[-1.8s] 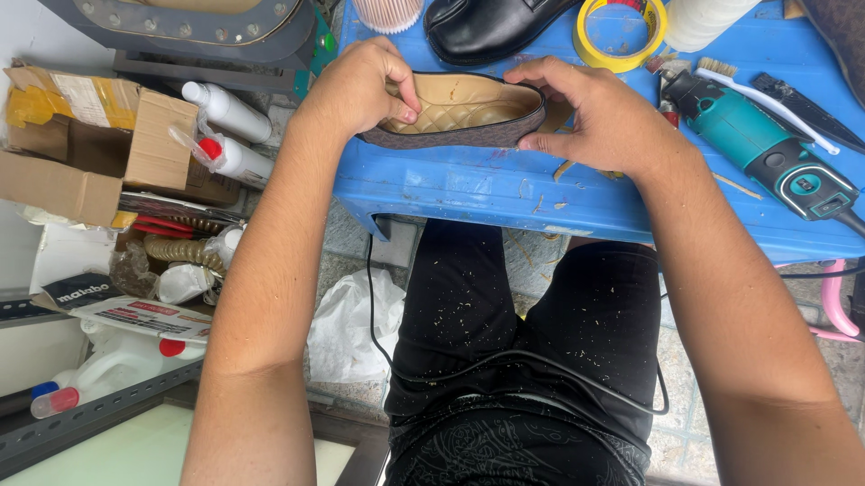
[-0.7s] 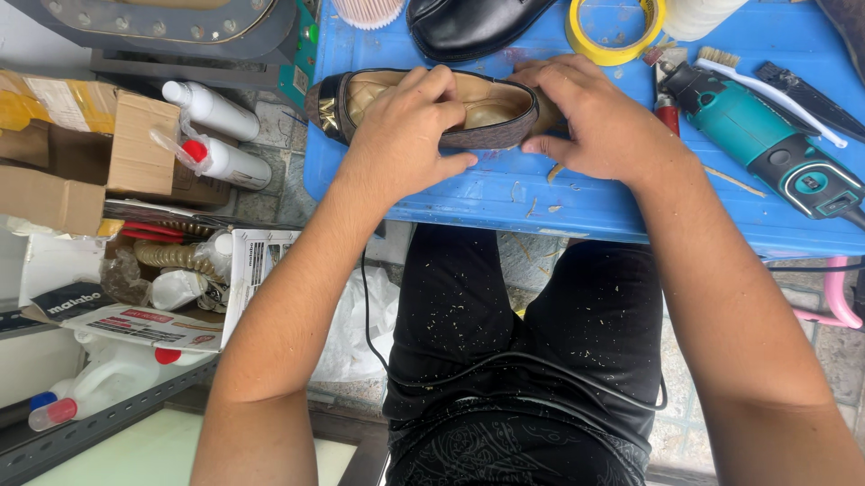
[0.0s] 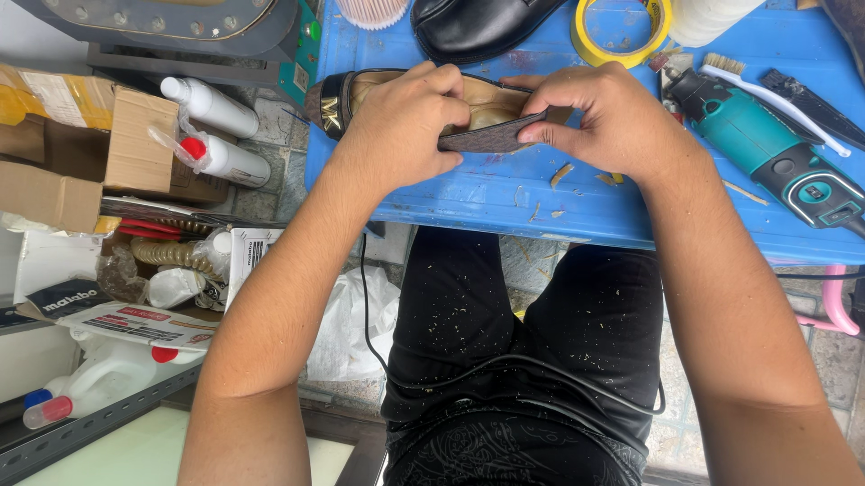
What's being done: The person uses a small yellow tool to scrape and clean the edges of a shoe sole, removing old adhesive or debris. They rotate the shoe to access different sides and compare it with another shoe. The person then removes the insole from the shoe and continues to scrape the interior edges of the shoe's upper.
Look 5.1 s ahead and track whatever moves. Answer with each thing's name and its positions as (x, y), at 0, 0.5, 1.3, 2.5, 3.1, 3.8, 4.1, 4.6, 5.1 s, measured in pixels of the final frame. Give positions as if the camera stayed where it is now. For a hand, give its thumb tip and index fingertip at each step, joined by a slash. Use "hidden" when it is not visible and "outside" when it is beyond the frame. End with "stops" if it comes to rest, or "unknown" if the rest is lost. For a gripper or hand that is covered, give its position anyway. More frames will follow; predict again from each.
brown patterned flat shoe with gold buckle: (430, 111) (433, 105) (461, 47) (434, 112) (436, 112) (438, 105) (441, 98) (435, 77) (439, 83)
tan textured rubber sole piece: (557, 116) (557, 116) (633, 105) (571, 107) (574, 112) (566, 113) (560, 116) (535, 114) (530, 114)
left hand: (457, 160)/(458, 132) (454, 154)/(464, 119) (470, 97)/(450, 73) (492, 156)/(512, 104) (486, 163)/(495, 134) (474, 149)/(496, 117) (473, 141)/(495, 100) (489, 123)/(499, 38) (502, 127)/(500, 35)
right hand: (525, 143)/(529, 121) (535, 152)/(526, 52) (612, 130)/(619, 63) (569, 131)/(576, 59) (568, 140)/(556, 73) (551, 164)/(550, 32) (546, 159)/(543, 35) (536, 127)/(546, 53) (527, 125)/(559, 102)

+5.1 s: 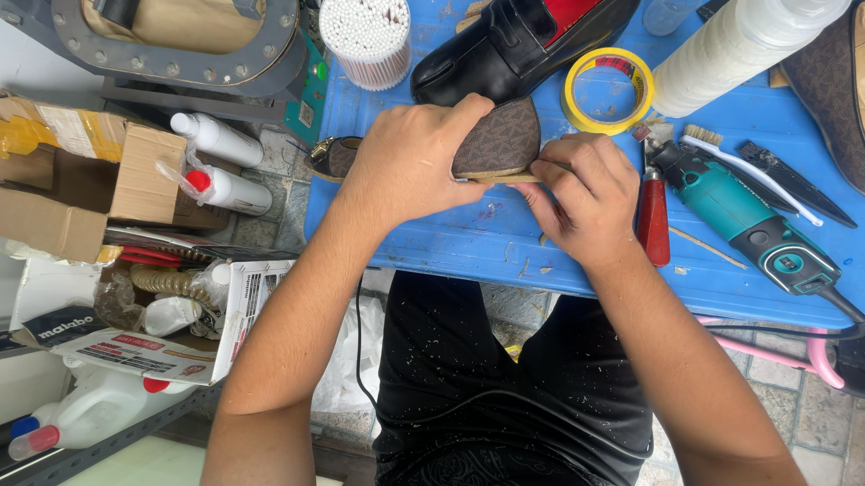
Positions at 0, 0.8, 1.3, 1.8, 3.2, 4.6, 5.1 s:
brown patterned flat shoe with gold buckle: (427, 146) (432, 150) (444, 155) (439, 154) (444, 156) (442, 169) (443, 171)
tan textured rubber sole piece: (511, 177) (521, 183) (524, 193) (518, 190) (523, 192) (551, 182) (554, 184)
left hand: (486, 184)/(482, 107) (483, 191)/(492, 113) (470, 198)/(478, 125) (464, 192)/(452, 198) (487, 199)/(448, 155) (475, 213)/(480, 167) (395, 167)/(397, 159)
right hand: (509, 185)/(537, 168) (508, 186)/(549, 160) (516, 197)/(517, 133) (503, 200)/(516, 129) (502, 201)/(517, 130) (526, 208)/(521, 166) (529, 206)/(528, 179)

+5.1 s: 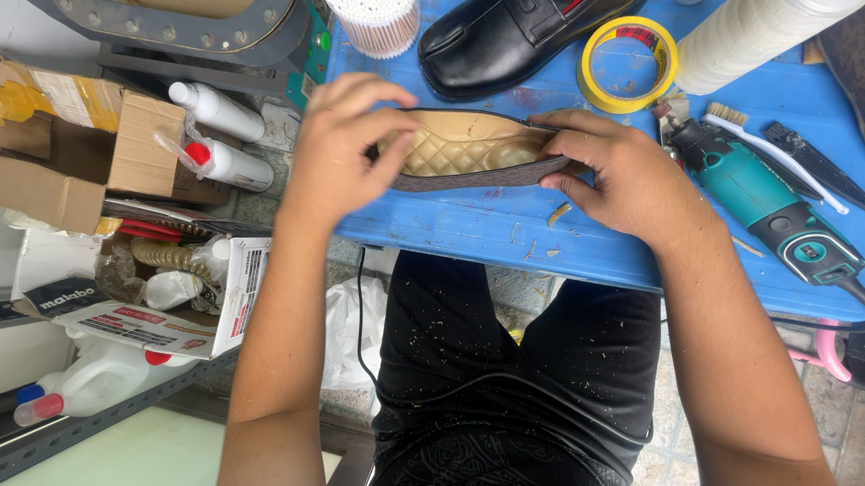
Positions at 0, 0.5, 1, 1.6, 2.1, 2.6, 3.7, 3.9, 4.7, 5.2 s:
brown patterned flat shoe with gold buckle: (457, 149) (453, 140) (447, 131) (444, 130) (444, 135) (446, 136) (462, 145) (462, 146) (429, 127) (417, 159)
tan textured rubber sole piece: (573, 165) hidden hidden hidden hidden hidden hidden hidden (550, 163) (563, 185)
left hand: (406, 143)/(409, 135) (412, 136)/(409, 128) (411, 142)/(407, 122) (396, 121)/(392, 100) (399, 153)/(402, 131) (404, 158)/(405, 130) (468, 162)/(422, 126) (478, 152)/(429, 127) (446, 94)/(449, 79) (442, 120)/(443, 107)
right hand: (546, 188)/(545, 159) (549, 181)/(528, 129) (538, 164)/(534, 128) (553, 155)/(541, 136) (549, 160)/(539, 137) (553, 162)/(537, 134) (557, 170)/(540, 142) (560, 177)/(544, 150) (542, 214)/(553, 129) (555, 227)/(569, 146)

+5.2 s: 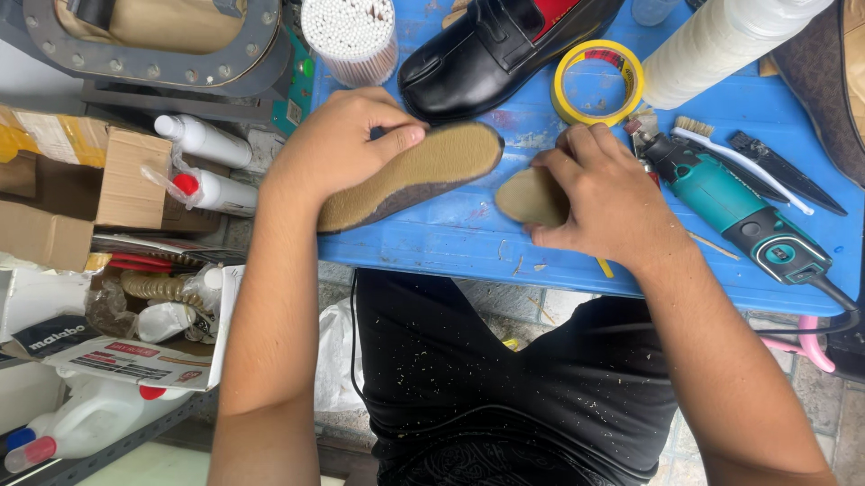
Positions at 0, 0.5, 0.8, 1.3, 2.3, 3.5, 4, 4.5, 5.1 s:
brown patterned flat shoe with gold buckle: (399, 178) (445, 181) (441, 183) (442, 186) (451, 188) (438, 181) (456, 177) (455, 189) (860, 366)
tan textured rubber sole piece: (541, 196) (588, 150) (574, 153) (558, 162) (575, 124) (594, 133) stops
small yellow blade tool: (603, 265) (603, 265) (603, 265) (603, 265) (603, 265) (603, 265) (604, 265) (588, 202) (588, 202)
left hand: (421, 140)/(421, 128) (492, 212)/(481, 130) (493, 213)/(481, 119) (511, 212)/(493, 128) (508, 204)/(489, 144) (492, 208)/(483, 141) (492, 206)/(472, 136) (496, 221)/(494, 165) (815, 279)/(858, 260)
right hand: (536, 236)/(545, 158) (602, 173)/(638, 96) (571, 166)/(614, 113) (565, 158)/(601, 125) (588, 163)/(610, 134) (665, 375)/(661, 353) (589, 271)/(594, 249) (593, 229)/(611, 183) outside

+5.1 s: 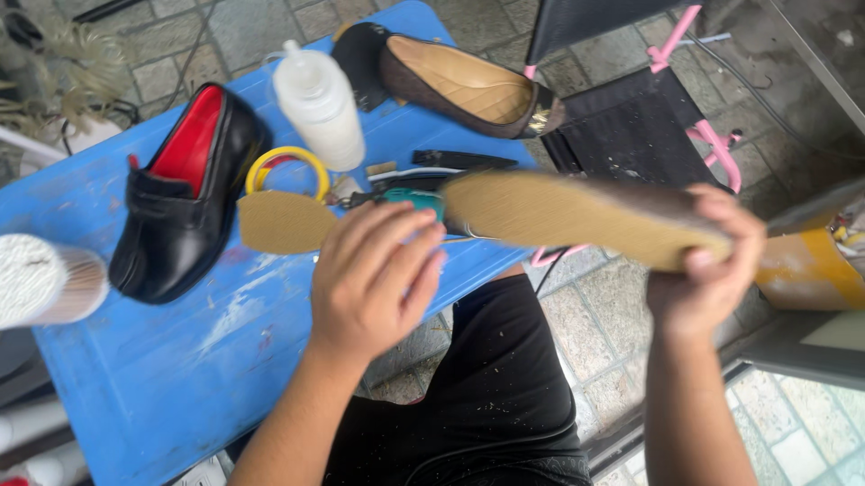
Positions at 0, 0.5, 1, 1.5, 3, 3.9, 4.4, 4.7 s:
brown patterned flat shoe with gold buckle: (588, 219) (642, 128) (607, 129) stops
brown patterned flat shoe with gold buckle: (466, 88) (443, 88) (511, 161) (289, 358) (253, 307) (284, 311) (265, 401) (287, 426)
small yellow blade tool: (333, 273) (333, 273) (333, 273) hidden hidden hidden (361, 272) (363, 272)
left hand: (440, 245)/(437, 222) (434, 110)/(440, 94) (448, 207)/(444, 194) (263, 388)/(252, 335) (224, 350)/(169, 335) (283, 368)/(166, 301) (227, 367)/(170, 346) (279, 414)/(223, 385)
right hand: (689, 255)/(698, 211) (637, 189)/(650, 176) (595, 211)/(589, 179) (349, 331)/(316, 294) (356, 346)/(319, 264) (315, 340)/(271, 267) (346, 286)/(334, 271) (346, 282)/(337, 273)

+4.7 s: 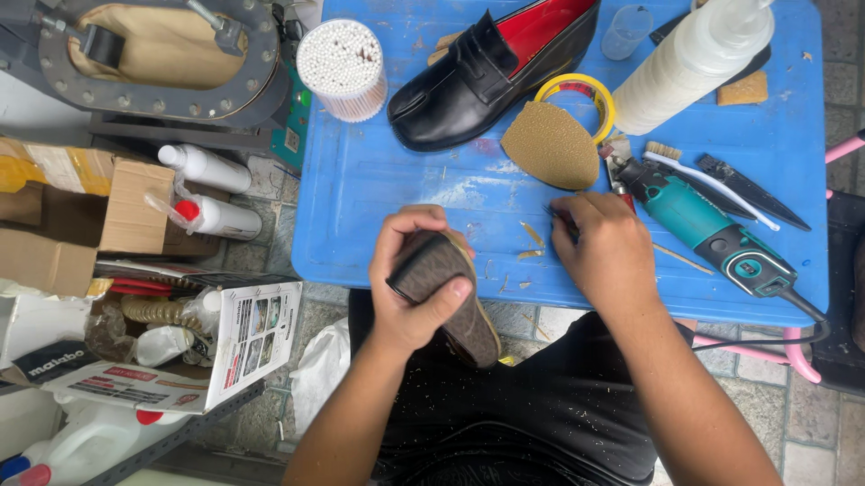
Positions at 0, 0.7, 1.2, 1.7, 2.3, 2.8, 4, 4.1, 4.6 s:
brown patterned flat shoe with gold buckle: (443, 294) (469, 321) (469, 322) (474, 319) (475, 319) (479, 323) (486, 322) (486, 322) (493, 308)
small yellow blade tool: (565, 224) (513, 309) (514, 311) (515, 307) (516, 308) (520, 312) (523, 309) (523, 309) (534, 303)
left hand: (467, 284)/(439, 225) (507, 333)/(458, 282) (504, 332)/(459, 281) (509, 331)/(467, 281) (511, 332)/(470, 280) (514, 334)/(475, 284) (519, 336)/(484, 287) (518, 335)/(484, 287) (539, 343)/(499, 266)
right hand: (555, 222)/(557, 209) (522, 323)/(521, 308) (523, 323)/(521, 310) (519, 315)/(524, 306) (519, 313)/(525, 306) (521, 314)/(527, 307) (525, 310)/(528, 306) (526, 310)/(529, 306) (535, 307)/(539, 299)

